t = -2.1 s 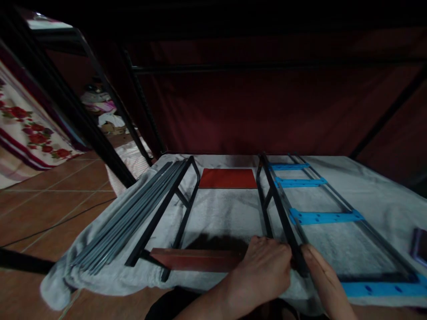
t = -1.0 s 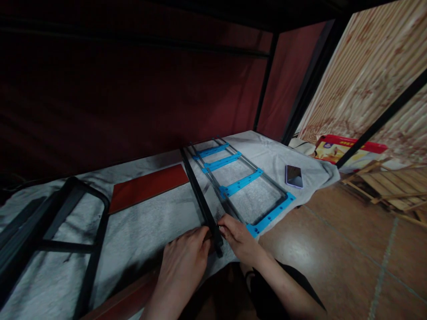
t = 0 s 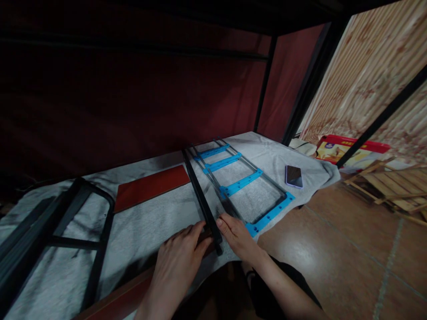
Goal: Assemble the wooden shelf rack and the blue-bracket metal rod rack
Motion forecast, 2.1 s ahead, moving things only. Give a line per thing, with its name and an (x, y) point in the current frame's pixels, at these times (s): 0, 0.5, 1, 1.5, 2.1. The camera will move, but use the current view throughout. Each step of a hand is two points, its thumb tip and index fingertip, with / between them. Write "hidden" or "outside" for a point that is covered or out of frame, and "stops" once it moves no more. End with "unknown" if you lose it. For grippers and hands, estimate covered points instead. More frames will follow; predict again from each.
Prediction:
long red-brown wooden shelf board: (148, 283) (129, 296) (126, 307) (124, 312) outside
left hand: (204, 239)/(206, 232) (193, 251)/(186, 253) (194, 250)/(187, 253) (193, 253)/(189, 251) (180, 263)/(177, 260)

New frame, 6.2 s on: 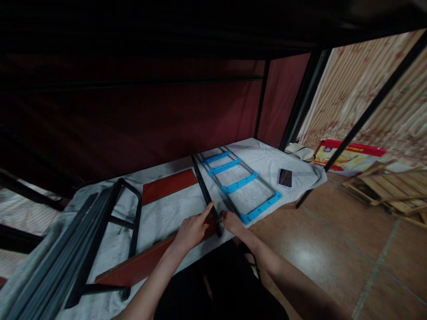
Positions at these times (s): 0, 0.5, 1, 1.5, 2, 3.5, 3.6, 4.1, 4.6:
long red-brown wooden shelf board: (167, 251) (165, 253) (163, 254) (162, 257) (160, 257) (166, 253) stops
black metal side frame: (115, 222) (115, 222) (115, 222) (115, 222) (115, 222) (115, 222) (115, 222) (117, 226) (123, 228)
black metal side frame: (206, 191) (206, 191) (202, 187) (203, 187) (202, 188) (200, 186) (201, 185) (199, 187) (198, 187)
left hand: (206, 225)/(213, 203) (206, 223)/(208, 217) (206, 225)/(208, 223) (200, 231)/(197, 231) (198, 229)/(198, 229) (67, 273)/(66, 262) (46, 288)/(62, 279) (83, 282)/(105, 271) (101, 288)/(97, 268)

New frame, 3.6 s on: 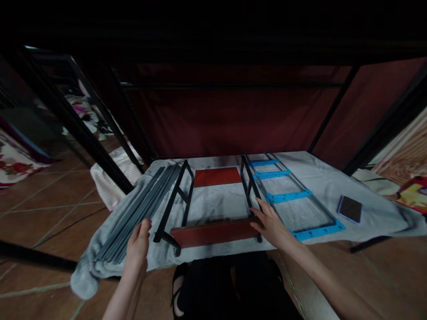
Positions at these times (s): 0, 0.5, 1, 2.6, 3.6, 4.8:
long red-brown wooden shelf board: (217, 233) (214, 234) (216, 235) (215, 236) (221, 232) (225, 232)
black metal side frame: (179, 193) (182, 195) (183, 199) (188, 205) stops
left hand: (148, 220)/(151, 219) (168, 227)/(176, 226) (174, 237)/(169, 221) (174, 254)/(182, 249) (176, 253)/(177, 247) (178, 249)/(180, 249)
right hand: (253, 222)/(250, 210) (249, 226)/(248, 221) (249, 227)/(246, 222) (169, 248)/(167, 240) (172, 247)/(169, 240) (176, 243)/(170, 239)

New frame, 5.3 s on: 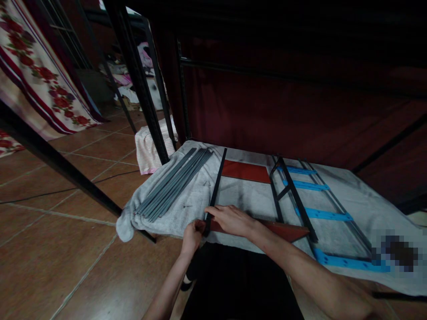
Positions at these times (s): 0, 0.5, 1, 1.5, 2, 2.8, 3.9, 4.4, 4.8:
long red-brown wooden shelf board: (264, 228) (262, 227) (262, 228) (263, 227) (264, 228) (262, 226) (260, 228) (256, 226) (253, 227)
left hand: (205, 228)/(206, 228) (205, 228)/(205, 228) (206, 227)/(205, 227) (205, 227)/(205, 226) (204, 227)/(205, 225) (203, 230)/(206, 226) (192, 217)/(196, 214) (187, 204)/(189, 208) (186, 206)/(188, 206)

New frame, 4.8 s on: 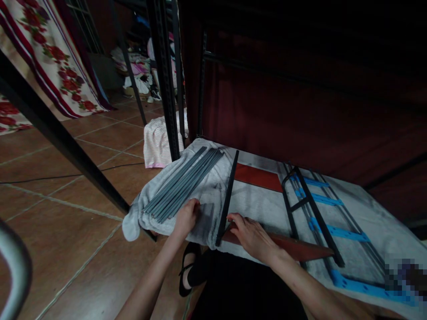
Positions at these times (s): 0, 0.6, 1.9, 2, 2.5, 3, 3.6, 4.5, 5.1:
black metal side frame: (229, 193) (230, 194) (235, 190) (236, 190) (234, 193) (230, 195) (233, 191) (241, 190) (242, 190)
small dark screw: (197, 205) (215, 223) (226, 222) (227, 222) hidden hidden hidden (237, 228) (239, 227)
left hand: (199, 209)/(202, 210) (215, 223)/(216, 226) (220, 221)/(221, 222) (220, 221)/(222, 222) (220, 222)/(224, 227) (220, 223)/(228, 225) (223, 226)/(232, 220) (229, 224)/(224, 227) (231, 226)/(227, 223)
right hand: (234, 230)/(226, 220) (234, 231)/(221, 212) (229, 229)/(224, 211) (230, 229)/(225, 213) (234, 230)/(228, 225) (234, 230)/(231, 223) (235, 230)/(224, 215) stops

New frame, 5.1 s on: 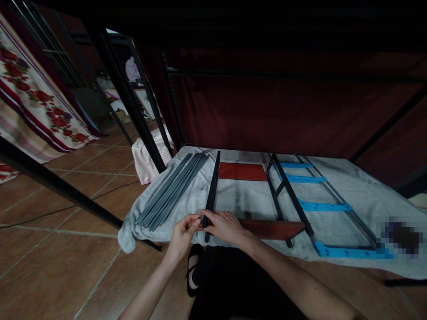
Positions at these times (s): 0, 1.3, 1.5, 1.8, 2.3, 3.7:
right hand: (205, 228)/(200, 214) (208, 224)/(202, 210) (211, 223)/(202, 209) (211, 223)/(202, 208) (211, 222)/(204, 204) unknown

